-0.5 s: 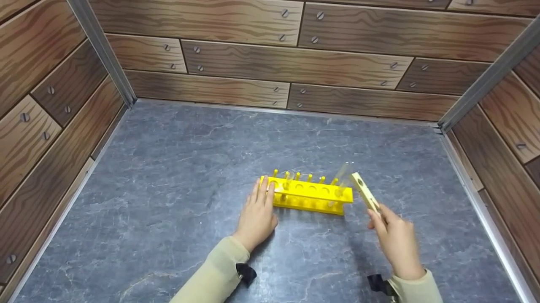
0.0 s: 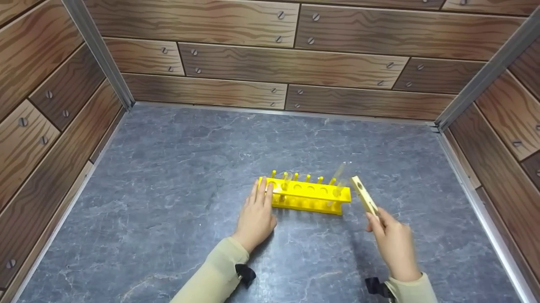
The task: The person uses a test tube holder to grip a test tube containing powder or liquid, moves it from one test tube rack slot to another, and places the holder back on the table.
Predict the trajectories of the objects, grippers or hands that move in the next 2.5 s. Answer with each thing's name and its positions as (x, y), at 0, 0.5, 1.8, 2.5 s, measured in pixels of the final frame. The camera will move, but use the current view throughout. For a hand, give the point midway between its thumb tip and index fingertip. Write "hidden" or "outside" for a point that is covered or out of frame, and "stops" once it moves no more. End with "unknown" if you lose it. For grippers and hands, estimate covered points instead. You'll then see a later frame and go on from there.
wooden test tube holder: (366, 198) (368, 201) (364, 212) (360, 219)
right hand: (372, 216) (374, 217) (372, 225) (368, 230)

